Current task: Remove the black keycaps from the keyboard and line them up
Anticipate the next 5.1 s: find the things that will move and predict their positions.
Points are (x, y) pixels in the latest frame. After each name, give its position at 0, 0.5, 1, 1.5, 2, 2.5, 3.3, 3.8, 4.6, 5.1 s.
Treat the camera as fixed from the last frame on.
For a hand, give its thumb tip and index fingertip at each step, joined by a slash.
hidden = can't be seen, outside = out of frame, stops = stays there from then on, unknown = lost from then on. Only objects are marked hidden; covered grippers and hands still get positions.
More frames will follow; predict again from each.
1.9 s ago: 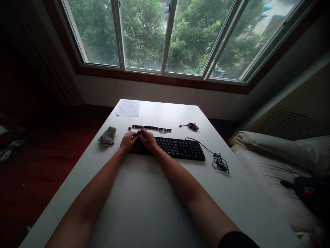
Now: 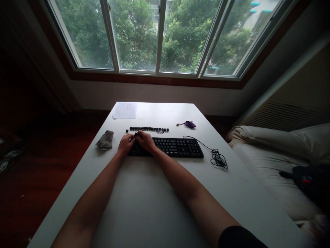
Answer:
black keycap puller with wire prongs: (136, 135) (138, 132) (143, 130) (144, 130) (142, 130) stops
right hand: (137, 137)/(137, 137) (139, 135)/(138, 135) (143, 131)/(143, 132) (144, 130)/(144, 131) (143, 132)/(142, 133) stops

